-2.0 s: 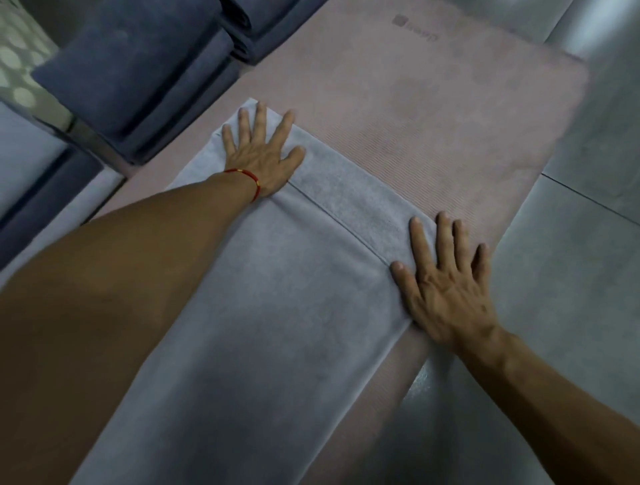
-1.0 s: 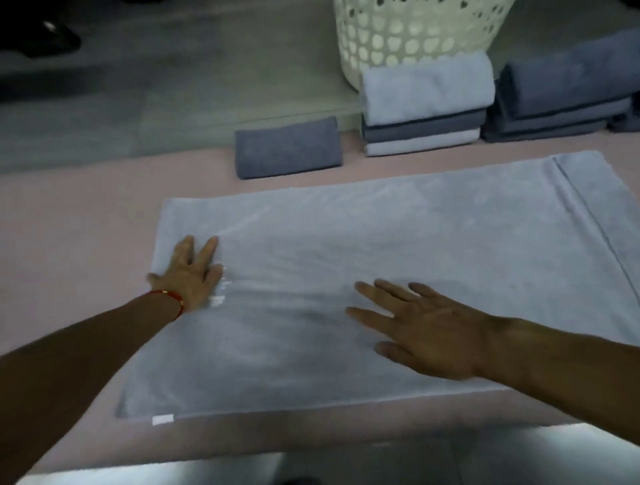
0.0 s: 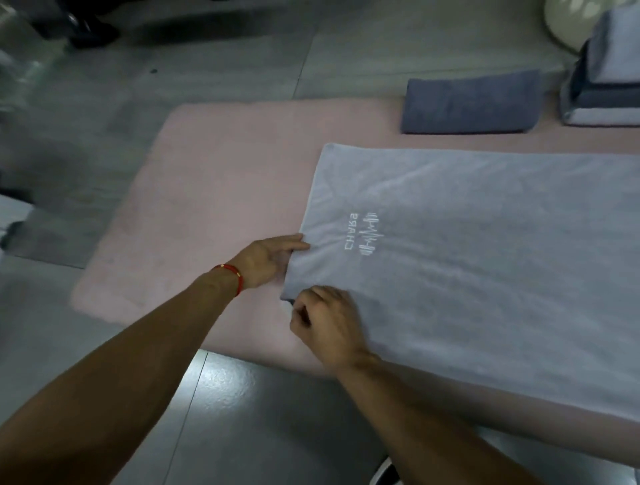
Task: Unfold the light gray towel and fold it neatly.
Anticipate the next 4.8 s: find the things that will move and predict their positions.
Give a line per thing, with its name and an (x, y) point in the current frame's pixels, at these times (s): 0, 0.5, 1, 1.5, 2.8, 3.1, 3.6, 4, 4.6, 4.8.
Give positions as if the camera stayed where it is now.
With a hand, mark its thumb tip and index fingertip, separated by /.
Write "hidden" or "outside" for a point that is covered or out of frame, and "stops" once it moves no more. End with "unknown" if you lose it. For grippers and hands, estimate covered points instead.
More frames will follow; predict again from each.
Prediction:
light gray towel: (500, 265) (537, 272) (609, 273) (639, 302) outside outside outside outside outside outside
left hand: (274, 266)/(304, 245) (325, 216)/(338, 197) (413, 132)/(418, 125) outside outside outside outside outside outside outside
right hand: (300, 318)/(302, 318) (441, 285)/(450, 282) outside outside outside outside unknown

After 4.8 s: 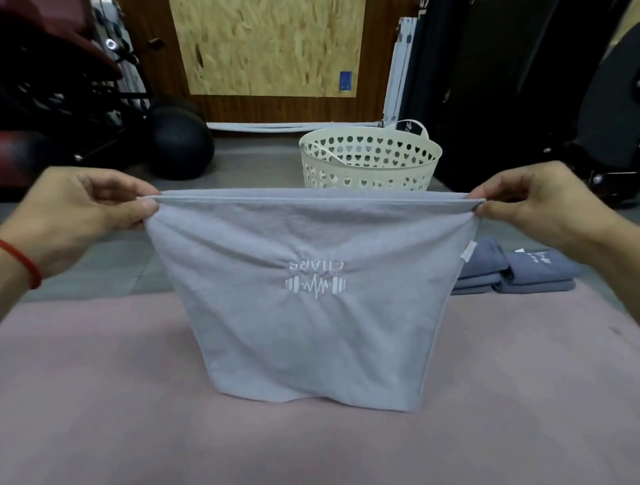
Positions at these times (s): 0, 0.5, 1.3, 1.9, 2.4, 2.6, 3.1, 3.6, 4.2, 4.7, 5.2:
light gray towel: (313, 295) (314, 297) (309, 367) (320, 433) (321, 440) (323, 441) (319, 428) (318, 442) (323, 436) (319, 427) (311, 423)
left hand: (156, 205)/(158, 194) (182, 205)/(186, 205) (204, 457)/(207, 454) outside (237, 363)/(225, 368) (245, 324)/(237, 337) (224, 331)/(223, 330) (226, 325)/(222, 328) (230, 316)/(224, 322) (230, 376)/(220, 384) (219, 399)/(212, 397)
right hand: (476, 209)/(470, 204) (456, 200)/(437, 197) (413, 421)/(416, 404) outside (396, 367)/(407, 361) (382, 323)/(398, 328) (384, 310)/(381, 308) (365, 310)/(371, 317) (370, 314)/(384, 306) (311, 412)/(318, 384) (353, 447)/(359, 407)

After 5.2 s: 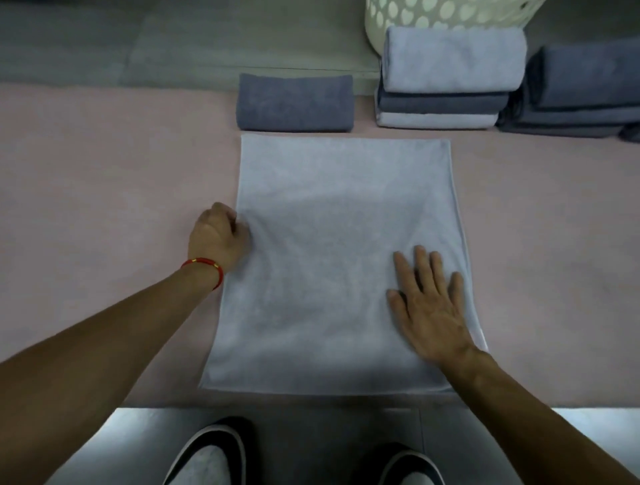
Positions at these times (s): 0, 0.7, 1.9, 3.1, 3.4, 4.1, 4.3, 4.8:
light gray towel: (343, 260) (351, 264) (352, 272) (352, 210) (350, 207) (346, 207) stops
left hand: (241, 223)/(232, 220) (256, 339)/(250, 324) (201, 370)/(232, 367) (250, 143)/(238, 153) (315, 196)/(313, 167) (335, 228)/(336, 196) (342, 235)/(344, 204) (343, 235)/(345, 202)
right hand: (394, 290)/(405, 252) (438, 387)/(443, 349) (492, 376)/(480, 369) (459, 153)/(460, 156) (382, 192)/(385, 164) (451, 197)/(476, 203) (447, 197)/(469, 199) (435, 198)/(453, 202)

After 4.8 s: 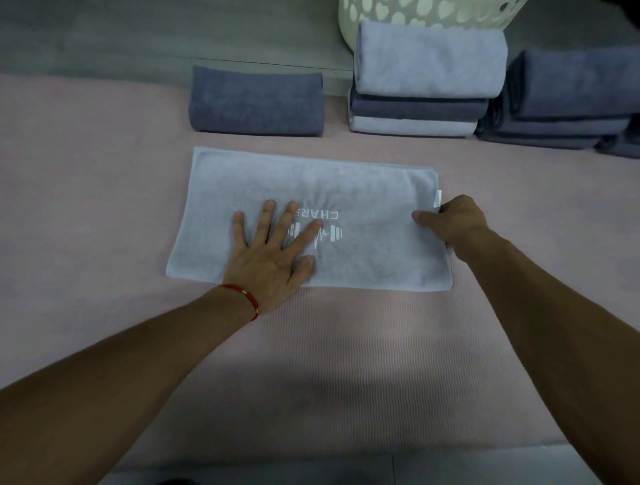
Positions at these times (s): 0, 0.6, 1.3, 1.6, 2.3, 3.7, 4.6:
light gray towel: (312, 222) (307, 218) (238, 210) (242, 214) (251, 205) (263, 298) (270, 301)
left hand: (309, 254)/(312, 216) (311, 260)/(320, 217) (176, 208)/(190, 194) (183, 217)/(177, 223) (315, 276)/(277, 224) (204, 268)/(187, 281) (203, 304)/(196, 298)
right hand: (410, 213)/(430, 216) (408, 184)/(413, 178) (272, 227)/(263, 216) (273, 262)/(285, 217) (299, 172)/(325, 149) (292, 281)/(303, 248) (317, 284)/(328, 289)

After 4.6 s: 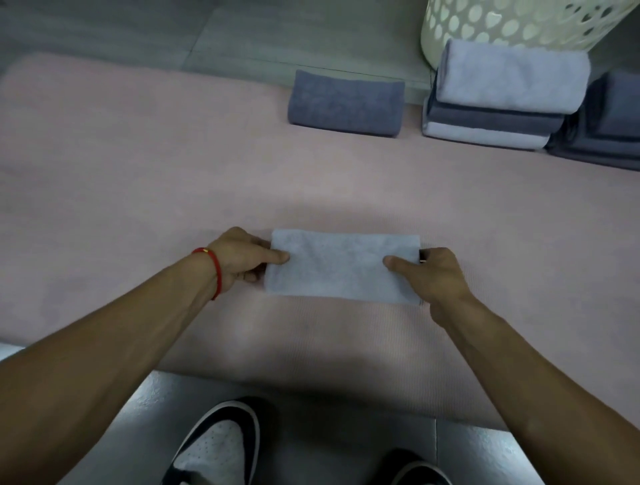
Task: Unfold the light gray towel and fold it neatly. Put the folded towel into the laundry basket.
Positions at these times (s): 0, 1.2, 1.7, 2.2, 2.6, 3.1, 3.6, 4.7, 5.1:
light gray towel: (344, 266) (344, 80) (352, 83) stops
folded dark gray towel: (346, 104) (346, 104) (346, 104) (346, 104) (346, 104) (346, 104) (346, 104) (346, 104) (346, 88)
left hand: (290, 259)/(282, 256) (307, 59)/(310, 32) (329, 78)/(328, 55) outside unknown
right hand: (385, 258)/(395, 264) (361, 73)/(365, 56) (359, 79)/(367, 59) outside unknown

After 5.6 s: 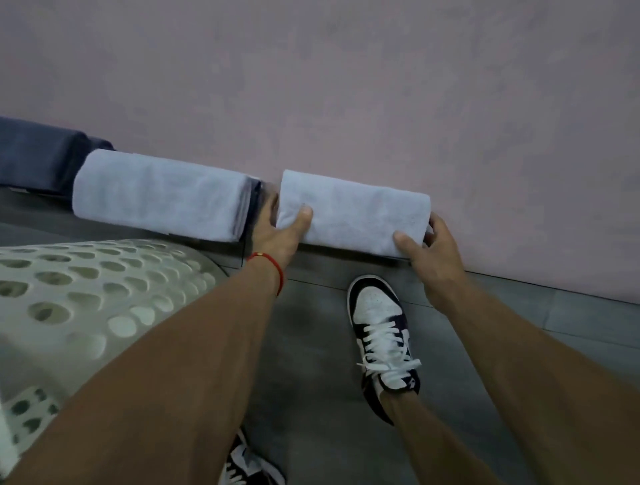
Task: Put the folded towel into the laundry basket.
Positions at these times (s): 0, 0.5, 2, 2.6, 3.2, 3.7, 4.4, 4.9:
light gray towel: (353, 213) (374, 212) (122, 289) (88, 297) (88, 297) (88, 297) hidden hidden
folded dark gray towel: (350, 254) (369, 254) (206, 290) hidden hidden hidden hidden hidden
left hand: (313, 210)/(290, 196) (331, 213)/(324, 215) (81, 311)/(103, 302) (126, 362)/(89, 311) outside (40, 165)/(79, 92) (156, 204)/(200, 153) (159, 201)/(188, 162)
right hand: (397, 238)/(420, 213) (418, 238)/(448, 197) (167, 282)/(166, 254) (158, 324)/(108, 290) outside (160, 201)/(164, 146) (216, 214)/(253, 192) (213, 204)/(236, 201)

